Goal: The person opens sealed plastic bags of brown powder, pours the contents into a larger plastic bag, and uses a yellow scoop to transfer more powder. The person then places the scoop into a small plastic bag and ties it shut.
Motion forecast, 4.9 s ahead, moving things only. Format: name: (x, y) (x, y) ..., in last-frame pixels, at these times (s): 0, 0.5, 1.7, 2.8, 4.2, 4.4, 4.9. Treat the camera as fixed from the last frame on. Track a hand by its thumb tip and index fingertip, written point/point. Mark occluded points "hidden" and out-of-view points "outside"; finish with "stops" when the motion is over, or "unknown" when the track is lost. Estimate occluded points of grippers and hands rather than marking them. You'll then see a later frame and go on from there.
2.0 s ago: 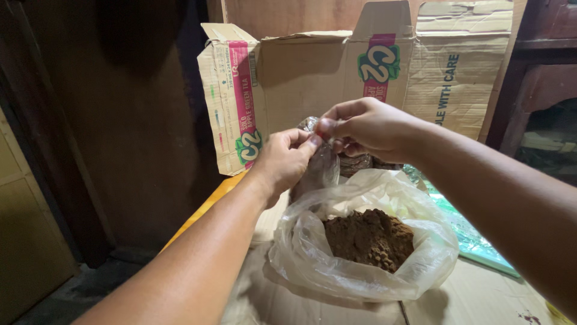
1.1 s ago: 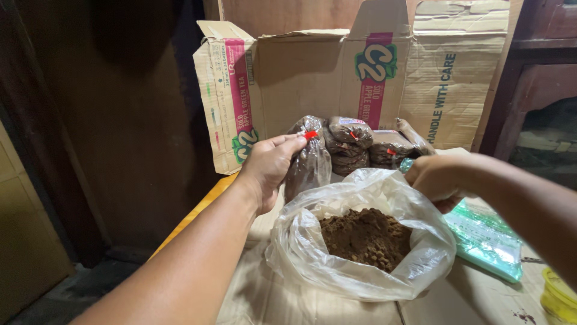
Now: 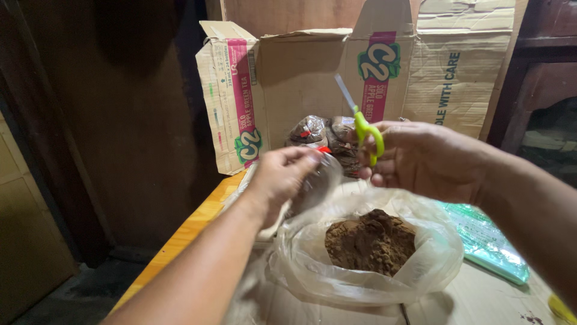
small clear labelled powder bag: (316, 185) (301, 184) (307, 180) (295, 179) (294, 189) (295, 188) (301, 181)
yellow-green handled scissors: (361, 122) (337, 165) (343, 158) (317, 160) (304, 151) (302, 153) (308, 135)
left hand: (319, 155)/(324, 155) (297, 144)/(305, 150) (303, 149)/(307, 156) (286, 140)/(299, 140) (291, 141)/(304, 157) (292, 142)/(306, 156) (292, 147)/(305, 147)
right hand: (367, 137)/(351, 138) (358, 151)/(349, 171) (360, 129)/(347, 175) (340, 154)/(321, 169) (311, 144)/(303, 163) (305, 146)/(298, 161) (314, 128)/(306, 134)

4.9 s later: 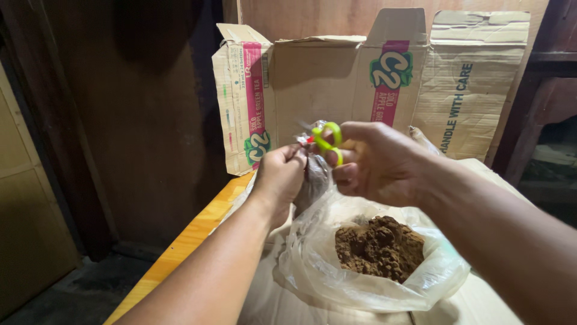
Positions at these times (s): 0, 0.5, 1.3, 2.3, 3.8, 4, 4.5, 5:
small clear labelled powder bag: (312, 185) (307, 187) (310, 186) (311, 186) (340, 239) (344, 235) (316, 191) (312, 194)
left hand: (305, 152)/(317, 152) (304, 148)/(315, 149) (316, 145)/(320, 154) (313, 139)/(324, 143) (352, 254)/(347, 241) (349, 223)/(344, 218) (299, 150)/(298, 150) (290, 155)/(293, 137)
right hand: (329, 134)/(321, 140) (403, 198)/(390, 202) (322, 130)/(321, 143) (342, 144)/(341, 153) (377, 267)/(369, 252) (365, 231)/(366, 230) (346, 145)/(339, 136) (329, 139)/(320, 129)

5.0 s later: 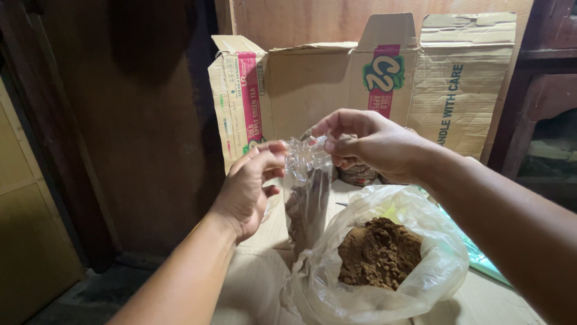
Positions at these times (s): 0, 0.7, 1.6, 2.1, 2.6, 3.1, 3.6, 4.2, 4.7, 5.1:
small clear labelled powder bag: (307, 199) (315, 205) (288, 203) (293, 206) (291, 211) (291, 212) (283, 226) (277, 226) (278, 211) (336, 149)
left hand: (285, 162)/(288, 144) (297, 149)/(299, 148) (287, 139)/(283, 140) (294, 146)/(287, 146) (292, 150)/(287, 152) (292, 158)/(294, 161) (283, 174)/(292, 175) (247, 171)/(236, 175) (268, 156)/(280, 170) (309, 77)/(322, 83)
right hand: (322, 145)/(314, 136) (311, 158)/(308, 148) (308, 157)/(304, 141) (304, 169)/(293, 148) (313, 165)/(316, 158) (312, 159)/(312, 153) (315, 178)/(298, 168) (309, 173)/(314, 171) (313, 160)/(310, 156) (352, 175)/(334, 163)

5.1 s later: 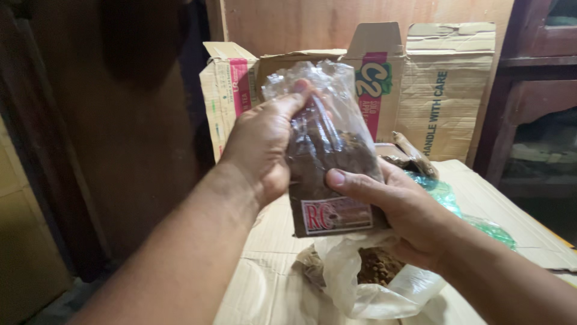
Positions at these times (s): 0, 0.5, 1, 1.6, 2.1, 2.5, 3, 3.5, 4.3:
small clear labelled powder bag: (326, 153) (411, 98) (417, 92) (413, 239) (396, 212) (375, 193) (343, 188) (342, 192) (351, 183)
large translucent plastic bag of brown powder: (374, 271) (388, 254) (361, 242) (358, 252) (367, 256) (367, 256) (365, 250) (364, 241) (364, 236)
left hand: (299, 85)/(312, 90) (386, 210)/(365, 188) (286, 211)/(287, 216) (311, 163)/(317, 181) (372, 202)/(369, 150) (379, 191)/(362, 172) (331, 168)/(332, 169) (325, 153)/(336, 159) (318, 133)/(323, 138)
right hand: (342, 179)/(324, 167) (424, 100)/(391, 113) (438, 85)/(418, 97) (434, 218)/(409, 220) (402, 181)/(402, 204) (389, 155)/(379, 195) (399, 220)/(399, 205) (384, 144)/(374, 151) (382, 121)/(380, 132)

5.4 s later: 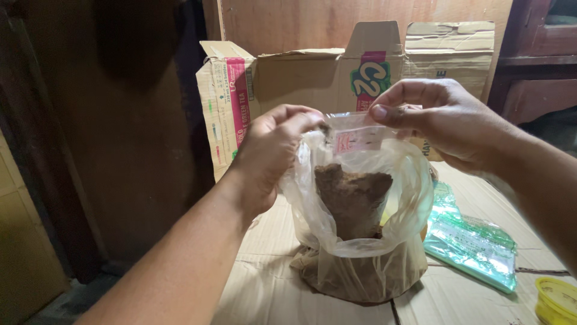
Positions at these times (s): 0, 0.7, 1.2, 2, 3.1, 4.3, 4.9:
small clear labelled powder bag: (353, 176) (356, 176) (356, 178) (359, 147) (361, 117) (356, 113) (302, 106)
large translucent plastic bag of brown powder: (359, 226) (359, 231) (362, 238) (359, 220) (356, 228) stops
left hand: (314, 110)/(321, 115) (338, 143)/(330, 146) (317, 175)/(316, 186) (334, 123)/(333, 132) (343, 157)/(333, 166) (348, 154)/(328, 169) (296, 125)/(305, 131)
right hand: (374, 112)/(374, 117) (379, 147)/(372, 143) (386, 165)/(377, 164) (376, 125)/(369, 138) (369, 139)/(369, 137) (366, 145)/(366, 152) (376, 119)/(361, 138)

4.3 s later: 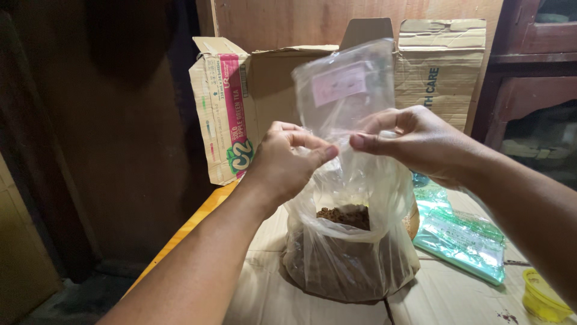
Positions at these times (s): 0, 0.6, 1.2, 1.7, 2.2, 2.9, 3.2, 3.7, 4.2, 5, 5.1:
small clear labelled powder bag: (347, 108) (293, 101) (227, 232) (221, 225) stops
large translucent plastic bag of brown powder: (350, 226) (349, 225) (348, 228) (358, 229) (346, 230) (346, 225) (360, 258) stops
yellow plastic scoop cup: (545, 296) (545, 296) (545, 296) (545, 296) (545, 296) (545, 296) (545, 296) (545, 296) (545, 296) (467, 213) (428, 184)
left hand: (340, 149)/(320, 165) (288, 121)/(297, 127) (215, 233)/(210, 236) (315, 192)/(312, 204) (264, 197)/(262, 208) (275, 189)/(291, 184) (295, 190)/(304, 206) (290, 223)/(313, 206) (310, 203)/(310, 194) (308, 183)/(311, 177) (309, 179)/(312, 174)
right hand: (357, 140)/(357, 147) (367, 115)/(353, 134) (364, 149)/(372, 137) (390, 168)/(386, 179) (421, 183)/(411, 189) (424, 173)/(427, 186) (430, 212)/(424, 224) (410, 231)/(386, 208) (407, 199)/(397, 193) (452, 226)/(455, 203) (425, 194)/(430, 169)

